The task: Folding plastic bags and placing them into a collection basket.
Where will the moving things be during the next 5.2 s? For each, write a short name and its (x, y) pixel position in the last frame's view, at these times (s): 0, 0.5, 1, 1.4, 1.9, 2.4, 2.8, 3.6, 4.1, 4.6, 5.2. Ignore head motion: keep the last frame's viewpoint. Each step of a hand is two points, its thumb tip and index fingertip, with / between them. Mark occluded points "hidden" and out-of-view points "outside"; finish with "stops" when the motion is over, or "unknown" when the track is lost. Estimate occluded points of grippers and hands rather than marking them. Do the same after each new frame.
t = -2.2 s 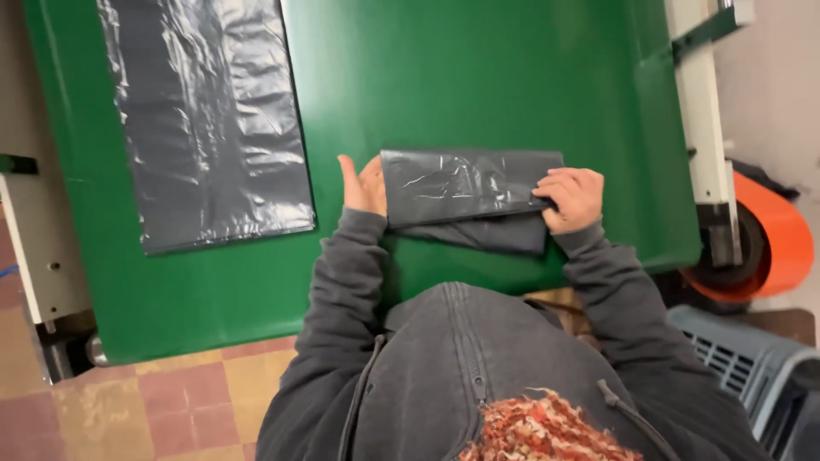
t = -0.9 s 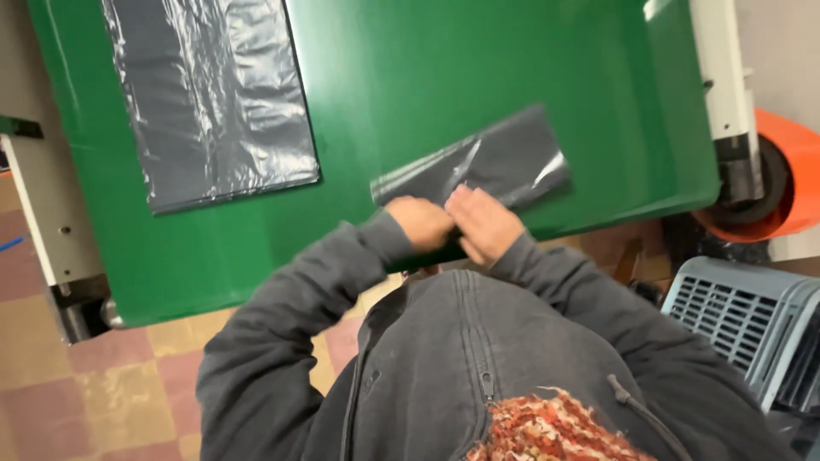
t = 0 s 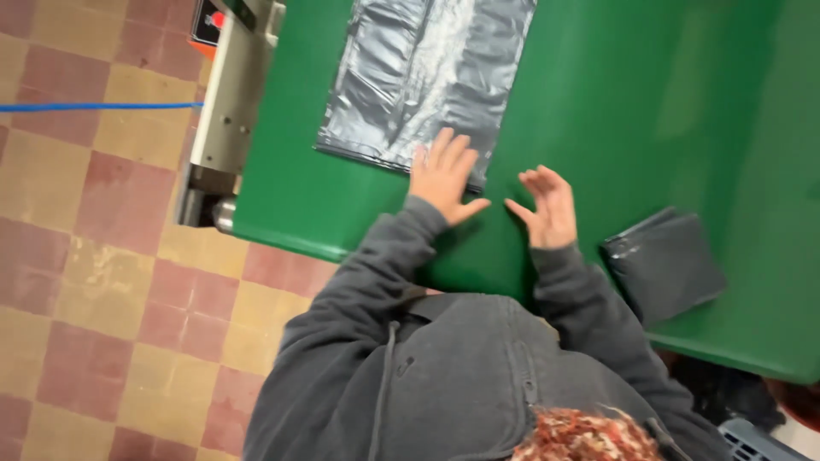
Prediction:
black plastic bag: (664, 265) (664, 265) (664, 265) (664, 265) (664, 265) (664, 265) (664, 265) (664, 265) (605, 257) (662, 313) outside
black plastic bag: (429, 70) (449, 40) (501, 97) (500, 86) (509, 66) (498, 93) (494, 148) (563, 222) (662, 252) (709, 323) outside
left hand: (483, 205)/(470, 151) (459, 146)/(461, 138) (441, 60)/(438, 57) (454, 13)/outside (426, 19)/(476, 49) (434, 132)/(440, 95) (438, 194)/(434, 189) (538, 204)/(538, 190) (635, 227)/(617, 210) (698, 311)/(721, 305) (658, 310)/(665, 296)
right hand: (555, 193)/(551, 170) (487, 160)/(490, 126) (581, 120)/(589, 113) (558, 45)/(577, 22) (567, 57)/(569, 41) (542, 143)/(542, 133) (456, 207)/(451, 178) (556, 227)/(569, 226) (663, 259)/(700, 257) (684, 322)/(701, 296) outside

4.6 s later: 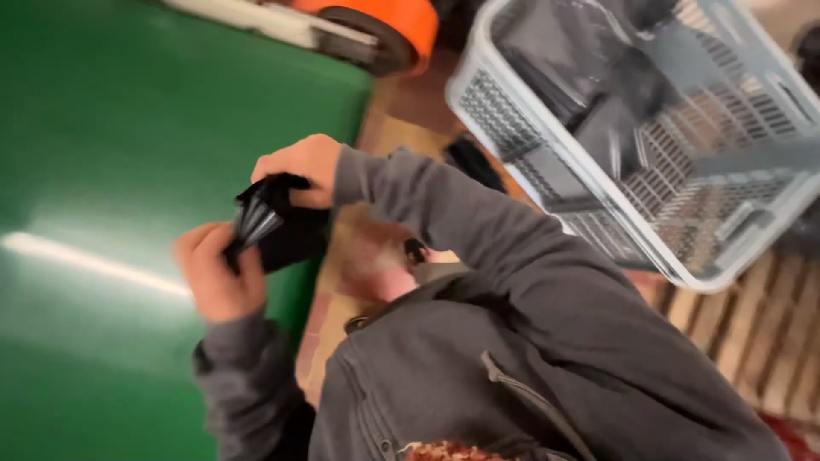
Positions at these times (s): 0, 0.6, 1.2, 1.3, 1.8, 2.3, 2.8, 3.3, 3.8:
black plastic bag: (284, 228) (674, 110) hidden hidden hidden hidden hidden hidden hidden
black plastic bag: (273, 218) (674, 110) hidden hidden hidden hidden hidden hidden hidden
black plastic bag: hidden hidden outside outside outside outside outside (103, 304) (119, 244)
left hand: (248, 239)/(228, 228) (282, 229)/(264, 218) (255, 257)/(263, 281) (251, 257)/(262, 278) (250, 271)/(240, 282) (251, 256)/(186, 238) (237, 295)/(223, 296) (41, 316)/(89, 287) (94, 271)/(92, 280)
right hand: (300, 201)/(259, 184) (676, 140)/(678, 129) outside outside (228, 105)/(225, 59) (223, 93)/(248, 47) (281, 110)/(273, 107) (154, 116)/(130, 114) (91, 129)/(60, 90)

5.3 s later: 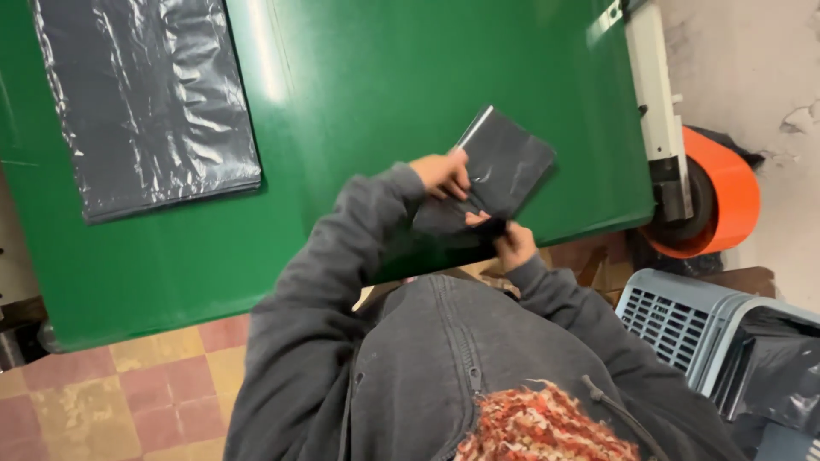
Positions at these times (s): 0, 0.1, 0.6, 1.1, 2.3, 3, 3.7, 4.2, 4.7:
black plastic bag: (493, 173) (492, 174) (509, 162) (509, 162) (509, 162) (509, 162) (509, 162) (509, 162) (490, 181)
black plastic bag: (147, 100) (147, 100) (147, 100) (37, 30) (207, 60) (127, 115) (262, 158) (355, 174) (533, 162)
left hand: (463, 174)/(465, 187) (456, 152)/(457, 170) (349, 181)/(321, 148) (247, 153)/(234, 140) (176, 41)/(147, 31) (140, 132)/(135, 116) (262, 145)/(268, 151) (331, 169)/(318, 156) (488, 137)/(471, 131)
right hand: (493, 232)/(476, 222) (513, 211)/(508, 201) (424, 190)/(437, 162) (251, 151)/(239, 102) (297, 34)/(302, 6) (286, 153)/(270, 143) (328, 190)/(323, 182) (386, 182)/(406, 174) (537, 157)/(556, 152)

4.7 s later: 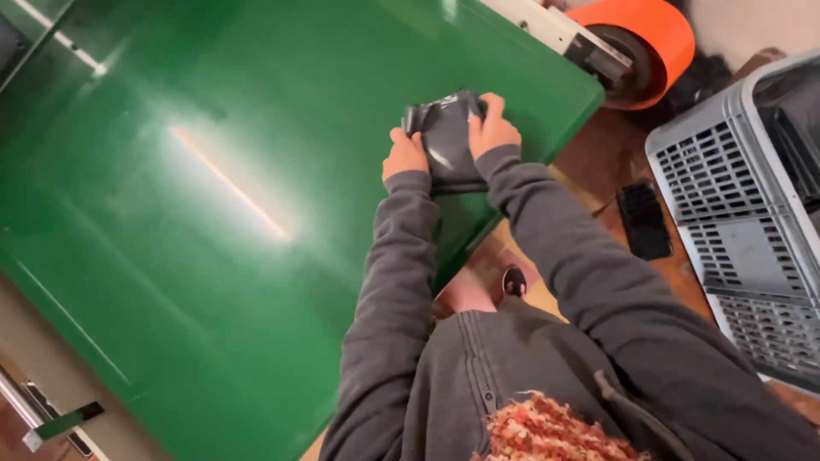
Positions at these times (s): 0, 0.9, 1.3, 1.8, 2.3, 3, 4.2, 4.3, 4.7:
black plastic bag: (454, 164) (479, 177) outside hidden hidden hidden hidden hidden hidden
black plastic bag: (447, 138) (475, 166) outside hidden hidden hidden hidden hidden hidden
black plastic bag: hidden hidden hidden hidden (295, 30) (327, 107) (364, 153) (363, 147) (341, 153)
left hand: (420, 131)/(404, 138) (460, 175)/(452, 157) (497, 182)/(490, 163) (454, 206)/(442, 201) (442, 230)/(428, 223) (432, 241)/(390, 208) (286, 166)/(279, 168) (288, 162)/(281, 167) (323, 170)/(334, 164)
right hand: (473, 112)/(487, 94) (488, 162)/(469, 126) outside outside outside (458, 106)/(485, 68) (360, 69)/(368, 71) (355, 68)/(359, 45) (352, 93)/(343, 80)

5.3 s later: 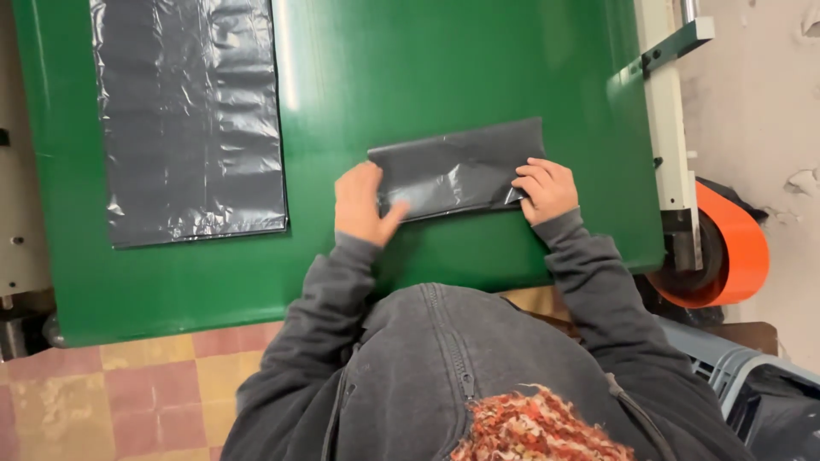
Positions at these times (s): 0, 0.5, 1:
black plastic bag: (456, 170) (489, 187) (491, 194)
left hand: (403, 204)/(379, 170) (468, 186)/(467, 196) (462, 187)/(440, 165)
right hand: (527, 193)/(518, 183) (494, 234)/(486, 224) (524, 212)/(546, 195)

